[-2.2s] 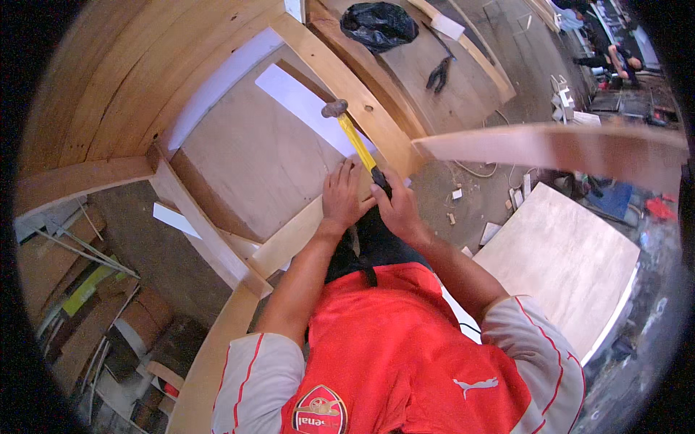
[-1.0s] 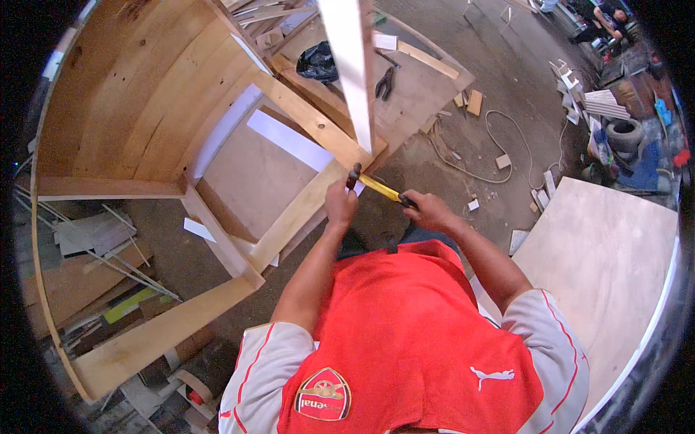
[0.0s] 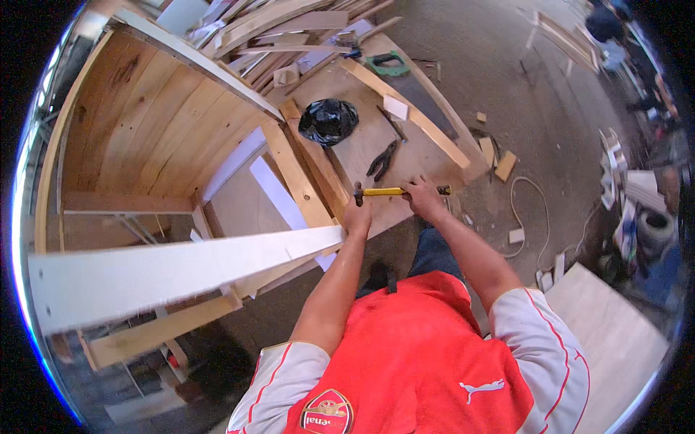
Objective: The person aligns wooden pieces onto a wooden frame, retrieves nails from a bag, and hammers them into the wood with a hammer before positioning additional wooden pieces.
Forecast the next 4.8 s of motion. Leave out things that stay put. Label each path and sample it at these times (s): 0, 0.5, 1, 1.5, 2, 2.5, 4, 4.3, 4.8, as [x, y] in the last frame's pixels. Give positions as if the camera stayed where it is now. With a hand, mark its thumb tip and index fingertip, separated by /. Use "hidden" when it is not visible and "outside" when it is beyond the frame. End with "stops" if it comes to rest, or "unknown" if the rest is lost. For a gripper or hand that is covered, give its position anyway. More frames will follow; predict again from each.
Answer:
black plastic bag of nails: [328, 122] [328, 122] [350, 151] [355, 151] [382, 207] [319, 293] [259, 232] [263, 228] [265, 229]
left hand: [367, 200]/[361, 198] [355, 156]/[337, 138] [367, 165]/[345, 167] [346, 164]/[346, 170] [369, 210]/[365, 205] [305, 295]/[308, 291] [257, 249]/[247, 237] [261, 247]/[249, 231] [265, 248]/[253, 235]
right hand: [407, 196]/[403, 188] [352, 142]/[344, 137] [362, 150]/[351, 138] [356, 132]/[356, 126] [375, 188]/[380, 186] [323, 286]/[319, 271] [271, 228]/[264, 215] [277, 225]/[271, 212] [273, 229]/[274, 222]

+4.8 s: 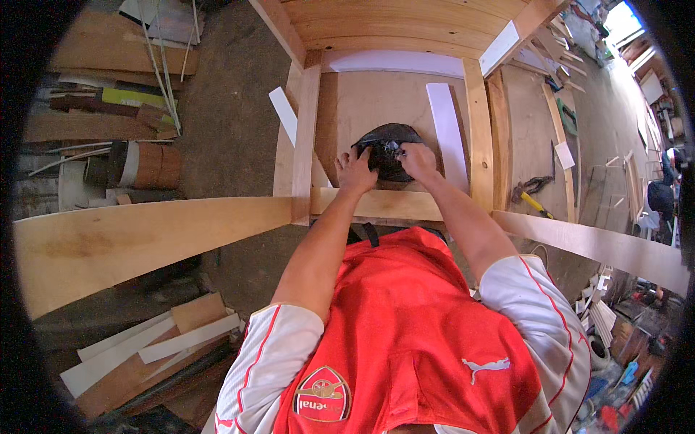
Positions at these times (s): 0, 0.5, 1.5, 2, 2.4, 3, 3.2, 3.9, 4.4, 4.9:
left hand: [375, 171]/[366, 147] [380, 160]/[373, 149] [379, 164]/[377, 152] [377, 165]/[371, 154] [378, 164]/[368, 153] [382, 167]/[379, 153] [382, 168]/[382, 154] [381, 170]/[375, 153] stops
right hand: [398, 158]/[402, 151] [400, 146]/[400, 145] [402, 153]/[397, 147] [398, 155]/[398, 152] [386, 153]/[389, 148] [401, 146]/[400, 142] [402, 158]/[402, 151] [395, 153]/[397, 151] [393, 152]/[395, 149] [394, 146]/[394, 145]

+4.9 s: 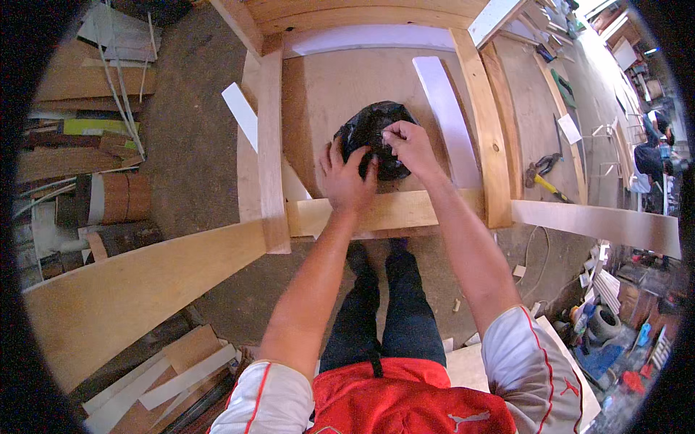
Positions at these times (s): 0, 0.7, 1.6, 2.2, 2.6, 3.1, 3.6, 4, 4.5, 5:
yellow-handled hammer: [551, 189] [551, 189] [533, 193] [515, 261] [442, 250] [371, 155] [369, 113] [336, 63] [307, 37] [301, 42]
small metal nail: [384, 135] [455, 205] [521, 199] [500, 248] [395, 226] [274, 83] [268, 57] [259, 64] [274, 58] [273, 62]
left hand: [369, 161]/[358, 148] [457, 207]/[454, 204] [525, 201]/[516, 197] [503, 246]/[495, 244] [396, 227]/[390, 228] [279, 79]/[277, 83] [272, 52]/[268, 54] [262, 60]/[262, 60] [275, 53]/[274, 60] [281, 59]/[276, 72]
right hand: [381, 137]/[381, 136] [460, 203]/[461, 200] [525, 194]/[530, 186] [505, 260]/[503, 258] [431, 255]/[432, 242] [366, 172]/[368, 157] [369, 142]/[369, 123] [340, 88]/[343, 75] [314, 56]/[310, 33] [313, 59]/[306, 38]

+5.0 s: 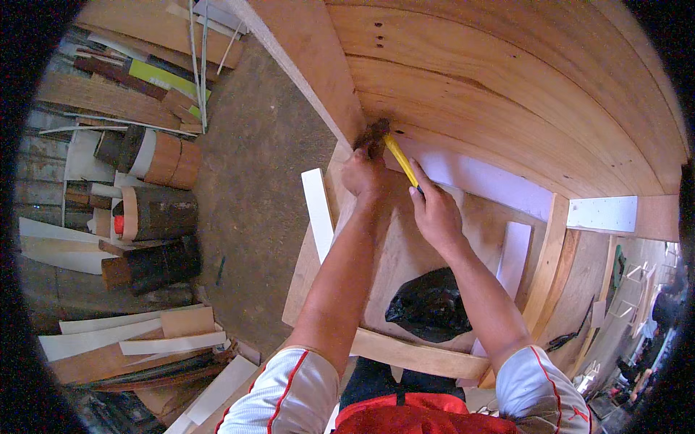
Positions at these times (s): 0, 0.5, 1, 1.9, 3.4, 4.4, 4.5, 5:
yellow-handled hammer: [408, 174] [410, 162] [412, 172] [410, 158] [413, 167] [416, 169] [405, 171] [406, 171]
left hand: [378, 147]/[367, 157] [375, 152]/[367, 157] [368, 157]/[365, 162] [348, 163]/[325, 156] [347, 164]/[329, 161] stops

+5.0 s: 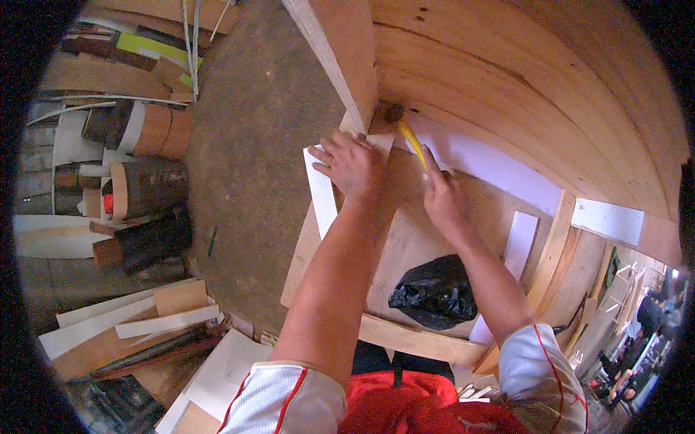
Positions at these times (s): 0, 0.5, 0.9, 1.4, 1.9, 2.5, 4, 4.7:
yellow-handled hammer: [421, 155] [422, 166] [468, 210] [469, 215] [457, 231] [481, 250] [481, 278] [481, 278]
left hand: [357, 141]/[337, 137] [356, 140]/[335, 135] [386, 163]/[354, 148] [387, 175]/[352, 151] [431, 234]/[420, 209] [400, 272]/[392, 264] [408, 318]/[411, 297] [405, 315]/[405, 293]
right hand: [430, 178]/[430, 148] [430, 194]/[430, 161] [469, 233]/[476, 204] [470, 240]/[477, 217] [460, 248]/[465, 235] [475, 276]/[490, 262] [450, 272]/[452, 265] [434, 274]/[435, 271]

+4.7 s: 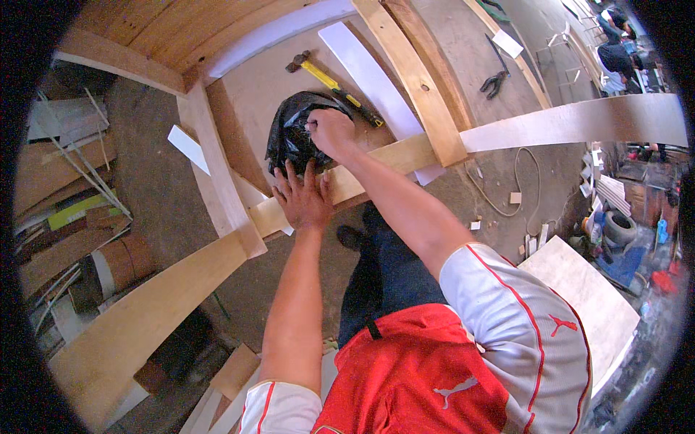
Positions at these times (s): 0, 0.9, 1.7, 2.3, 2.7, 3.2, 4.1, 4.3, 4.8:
left hand: [326, 177]/[309, 162] [330, 176]/[312, 161] [330, 149]/[315, 141] stops
right hand: [312, 125]/[314, 124] [314, 122]/[313, 128] [334, 127]/[330, 116] [328, 112]/[326, 107] [329, 117]/[328, 113] [324, 118]/[325, 119] [336, 125]/[334, 122] [333, 126]/[334, 123] [336, 119]/[338, 117]

